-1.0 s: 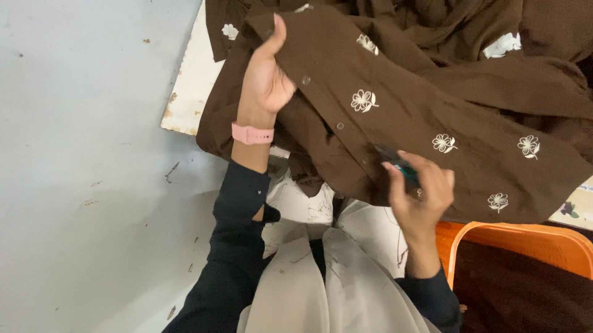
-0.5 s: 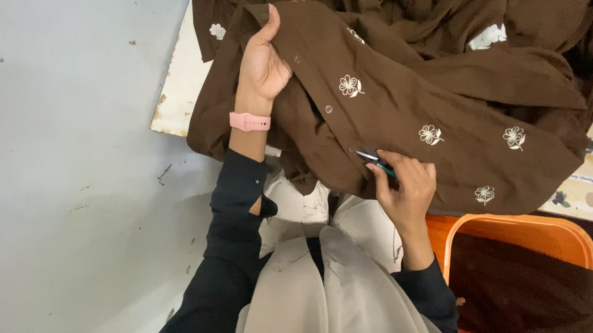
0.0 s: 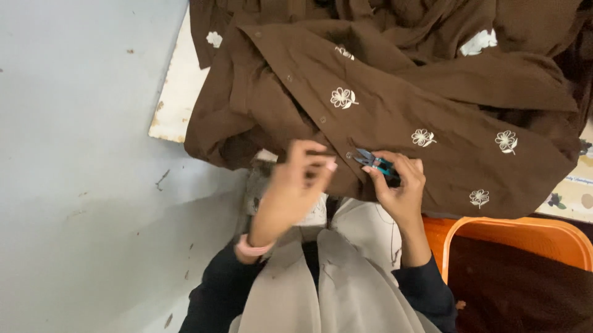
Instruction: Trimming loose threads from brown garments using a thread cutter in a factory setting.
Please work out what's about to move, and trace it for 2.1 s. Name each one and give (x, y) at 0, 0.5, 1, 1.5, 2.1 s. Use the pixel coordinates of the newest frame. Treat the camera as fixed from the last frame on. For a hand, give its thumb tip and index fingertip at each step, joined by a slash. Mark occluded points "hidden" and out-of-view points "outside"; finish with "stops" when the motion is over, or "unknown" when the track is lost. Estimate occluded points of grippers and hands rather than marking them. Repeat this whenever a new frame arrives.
teal and black thread cutter: (375, 162) (378, 166) (381, 164) (405, 170) (392, 162)
brown shirt with embroidered white flowers: (378, 113) (381, 112) (380, 112) (397, 110) (396, 109)
left hand: (328, 162)/(318, 143) (348, 161)/(336, 144) (350, 159)/(341, 155) (367, 132)/(364, 96) (370, 130)/(368, 93)
right hand: (365, 166)/(375, 156) (368, 167)/(376, 160) (372, 164)/(382, 158) (396, 170)/(409, 165) (389, 165)/(394, 161)

